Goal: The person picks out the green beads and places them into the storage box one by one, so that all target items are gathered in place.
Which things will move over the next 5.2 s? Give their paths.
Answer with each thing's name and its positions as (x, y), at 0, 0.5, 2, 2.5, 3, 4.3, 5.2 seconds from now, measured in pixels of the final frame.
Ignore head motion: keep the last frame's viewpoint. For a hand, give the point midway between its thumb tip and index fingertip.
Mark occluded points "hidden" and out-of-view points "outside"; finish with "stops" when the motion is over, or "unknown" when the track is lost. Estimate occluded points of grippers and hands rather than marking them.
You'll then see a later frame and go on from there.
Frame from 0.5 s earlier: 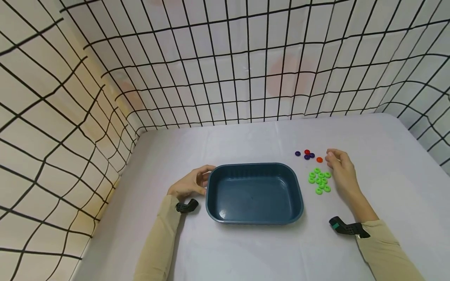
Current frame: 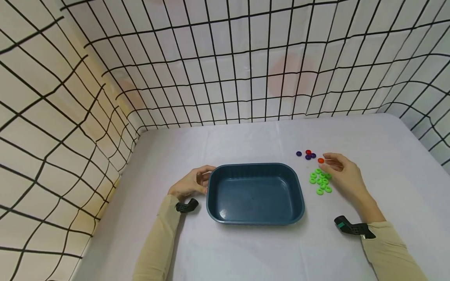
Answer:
green ring bead: (322, 176) hidden (316, 164) (271, 169) (225, 174) (225, 195) (225, 195)
right hand: (325, 160) (324, 170) (316, 160) (273, 146) (228, 174) (264, 149) (338, 166)

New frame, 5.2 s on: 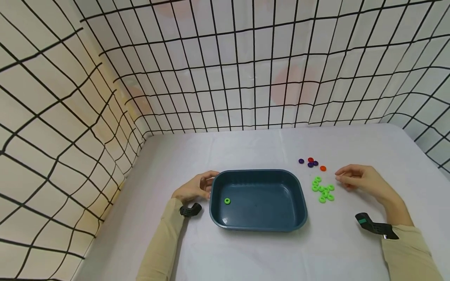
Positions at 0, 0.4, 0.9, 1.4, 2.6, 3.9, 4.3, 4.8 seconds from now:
green ring bead: (330, 187) (330, 187) (330, 187) (327, 187) (331, 186) (258, 165) (234, 184) (236, 199)
right hand: (340, 175) (338, 181) (334, 184) (327, 186) (333, 183) (261, 165) (236, 184) (237, 198)

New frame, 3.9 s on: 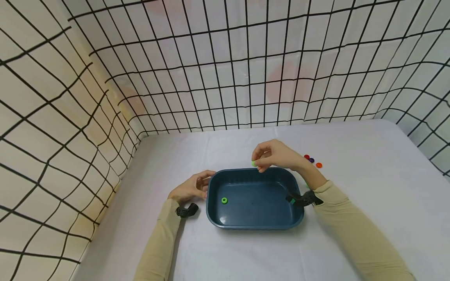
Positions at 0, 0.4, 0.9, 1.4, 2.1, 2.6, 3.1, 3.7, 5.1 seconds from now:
green ring bead: (254, 163) (231, 184) (233, 198) stops
right hand: (257, 163) (233, 183) (234, 197) (235, 198) (234, 192) (285, 157) (320, 170) (321, 177) (318, 176)

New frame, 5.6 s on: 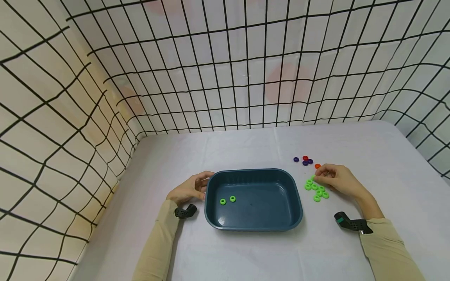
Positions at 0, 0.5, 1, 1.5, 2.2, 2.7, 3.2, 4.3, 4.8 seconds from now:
green ring bead: (313, 178) (314, 176) (314, 172) (278, 156) (229, 191) (229, 204) stops
right hand: (318, 176) (319, 174) (317, 168) (281, 156) (233, 190) (231, 203) (232, 206) (293, 157) (320, 180)

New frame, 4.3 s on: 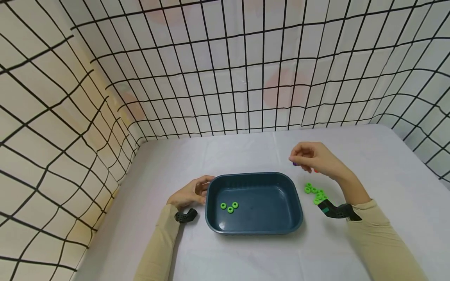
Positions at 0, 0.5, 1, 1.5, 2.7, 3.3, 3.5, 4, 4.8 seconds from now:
green ring bead: (321, 192) (321, 192) (320, 192) (320, 192) (320, 179) (251, 184) (241, 199) (241, 205) (242, 205)
right hand: (292, 161) (319, 183) (317, 188) (320, 190) (321, 176) (254, 184) (242, 197) (242, 204) (241, 203)

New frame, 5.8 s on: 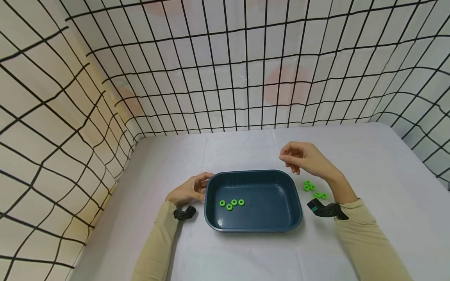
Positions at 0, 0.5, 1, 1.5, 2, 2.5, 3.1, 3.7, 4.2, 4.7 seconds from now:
green ring bead: (307, 183) (307, 183) (308, 182) (306, 183) (303, 183) (299, 169) (261, 165) (223, 207) stops
right hand: (283, 161) (305, 183) (309, 181) (307, 181) (304, 179) (299, 167) (262, 165) (224, 204) stops

